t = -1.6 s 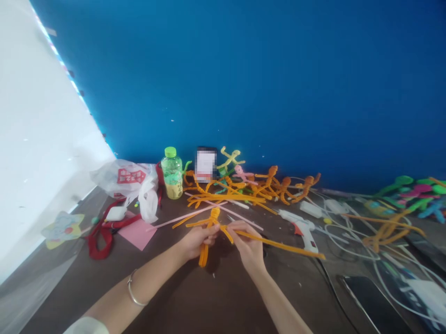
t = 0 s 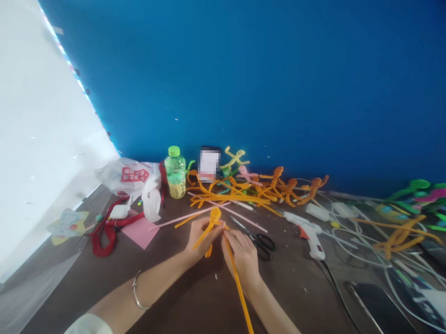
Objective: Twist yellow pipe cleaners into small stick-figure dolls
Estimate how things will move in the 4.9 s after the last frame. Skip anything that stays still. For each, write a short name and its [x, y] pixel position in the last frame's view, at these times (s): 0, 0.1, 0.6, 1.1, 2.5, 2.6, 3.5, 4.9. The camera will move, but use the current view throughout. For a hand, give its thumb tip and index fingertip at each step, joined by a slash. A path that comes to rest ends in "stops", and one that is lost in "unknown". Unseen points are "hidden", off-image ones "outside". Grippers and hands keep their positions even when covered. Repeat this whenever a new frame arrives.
yellow pipe cleaner doll: [213, 225] [214, 224] [216, 226] [215, 228] [207, 217] [205, 214] [207, 216] [203, 215]
left hand: [224, 225]/[223, 224] [225, 226]/[223, 223] [227, 229]/[226, 229] [226, 230]/[223, 231] [219, 217]/[218, 214] [216, 213]/[216, 212] [219, 221]/[219, 220] [217, 214]/[215, 214]
right hand: [226, 239]/[219, 230] [227, 239]/[220, 231] [233, 231]/[233, 229] [234, 232]/[238, 232] [224, 225]/[220, 221] [223, 221]/[217, 218] [224, 216]/[226, 218] [223, 221]/[218, 218]

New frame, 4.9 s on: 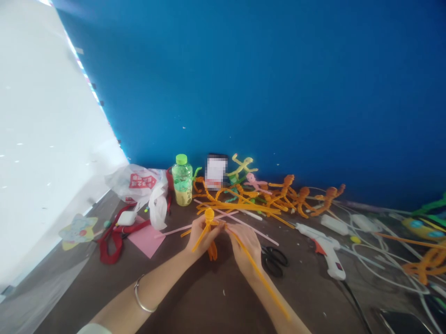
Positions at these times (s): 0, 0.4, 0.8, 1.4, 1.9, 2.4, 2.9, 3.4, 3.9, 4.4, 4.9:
left hand: [224, 224]/[222, 224] [227, 229]/[224, 228] [221, 224]/[218, 223] [222, 223]/[216, 223] [226, 227]/[220, 227] [221, 226]/[216, 223] [222, 223]/[215, 223] [222, 224]/[214, 225] [222, 226]/[218, 220] [224, 235]/[219, 228] [220, 225]/[213, 222]
right hand: [231, 232]/[225, 228] [233, 224]/[234, 224] [230, 229]/[231, 231] [227, 235]/[222, 230] [229, 226]/[229, 226] [231, 228]/[231, 230] [224, 232]/[222, 230] [230, 229]/[228, 229] [230, 226]/[231, 229] [229, 228]/[231, 228] [226, 231]/[226, 234]

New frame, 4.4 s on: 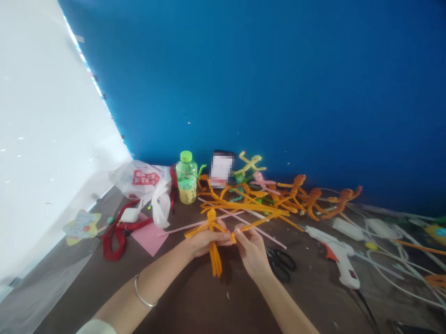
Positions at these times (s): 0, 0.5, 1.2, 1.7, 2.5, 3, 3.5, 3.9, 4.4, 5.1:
left hand: [229, 237]/[224, 229] [226, 227]/[218, 223] [230, 230]/[220, 227] [227, 233]/[220, 226] [224, 224]/[217, 222] [229, 226]/[220, 225] [233, 237]/[227, 230] [233, 237]/[228, 231] [225, 221]/[220, 220] [222, 219]/[223, 216]
right hand: [235, 230]/[237, 230] [232, 233]/[231, 236] [238, 230]/[237, 230] [236, 227]/[237, 229] [230, 232]/[232, 240] [230, 237]/[226, 237] [237, 228]/[238, 232] [240, 227]/[240, 229] [237, 229]/[237, 229] [243, 225]/[249, 223]

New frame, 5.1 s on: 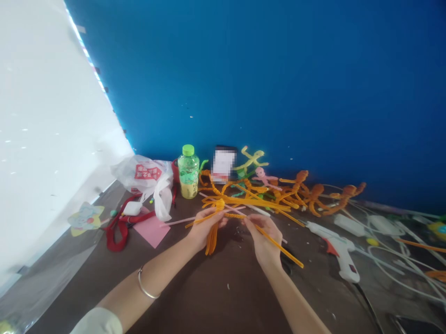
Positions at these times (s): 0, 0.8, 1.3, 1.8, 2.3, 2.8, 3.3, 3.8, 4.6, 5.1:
yellow pipe cleaner doll: [217, 216] [217, 216] [215, 217] [206, 212] [206, 212] [204, 212] [204, 211] [203, 210] [205, 209] [207, 212]
black-handled scissors: [285, 261] [285, 261] [285, 261] [285, 261] [275, 248] [277, 250] [265, 236] [297, 202] [217, 198] [220, 197]
pink pipe cleaner: [265, 225] [265, 225] [265, 225] [265, 225] [265, 225] [265, 225] [257, 233] [270, 217] [263, 231] [263, 231]
left hand: [224, 213]/[224, 210] [226, 214]/[227, 214] [227, 216]/[223, 214] [215, 205]/[214, 207] [213, 206]/[212, 207] [209, 204]/[209, 206] [205, 205]/[209, 205] [205, 203]/[207, 203] [209, 202]/[208, 206] [212, 206]/[212, 208]
right hand: [245, 219]/[250, 217] [245, 220]/[244, 218] [248, 221]/[250, 214] [276, 236]/[275, 236] [283, 256]/[282, 250] [282, 257]/[286, 261] [276, 254]/[273, 248] [311, 218]/[325, 209] [218, 224]/[224, 217] [220, 223]/[228, 211]

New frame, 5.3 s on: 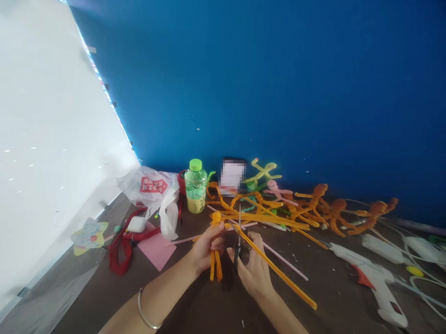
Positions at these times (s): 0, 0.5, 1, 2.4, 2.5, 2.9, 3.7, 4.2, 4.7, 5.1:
yellow pipe cleaner doll: [216, 232] [217, 235] [218, 235] [222, 240] [223, 240] [226, 244] [222, 239] [223, 240] [220, 237] [217, 235]
black-handled scissors: [238, 241] [242, 244] [241, 245] [243, 247] [244, 247] [247, 247] [247, 247] [246, 243] stops
left hand: [221, 225]/[221, 227] [224, 226]/[223, 229] [227, 228]/[227, 230] [230, 233]/[232, 235] [231, 233]/[233, 235] [235, 238]/[237, 239] [229, 232]/[231, 234] [232, 234]/[231, 235] [226, 230]/[227, 231] [225, 226]/[225, 232]
right hand: [232, 246]/[240, 231] [234, 245]/[241, 238] [234, 246]/[239, 237] [234, 249]/[238, 236] [235, 248]/[239, 235] [239, 248]/[240, 234] [241, 249]/[236, 233] [240, 245]/[236, 235] [234, 248]/[236, 241] [237, 246]/[237, 244]

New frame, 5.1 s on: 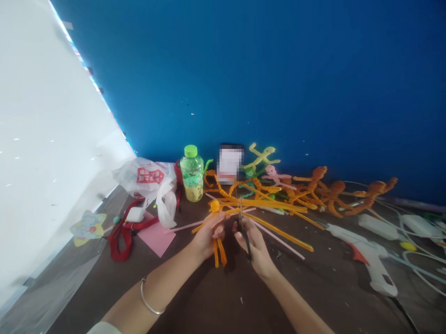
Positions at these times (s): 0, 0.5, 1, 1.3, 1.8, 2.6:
black-handled scissors: [242, 226] [246, 227] [242, 226] [248, 223] [241, 218] [241, 217]
left hand: [224, 212]/[224, 218] [227, 214]/[228, 221] [226, 214]/[227, 219] [224, 213]/[225, 218] [222, 214]/[222, 218] [230, 222]/[228, 223]
right hand: [236, 230]/[236, 228] [245, 231]/[232, 222] [240, 230]/[235, 230] [237, 224]/[241, 224] [249, 226]/[245, 227] [249, 238]/[239, 238]

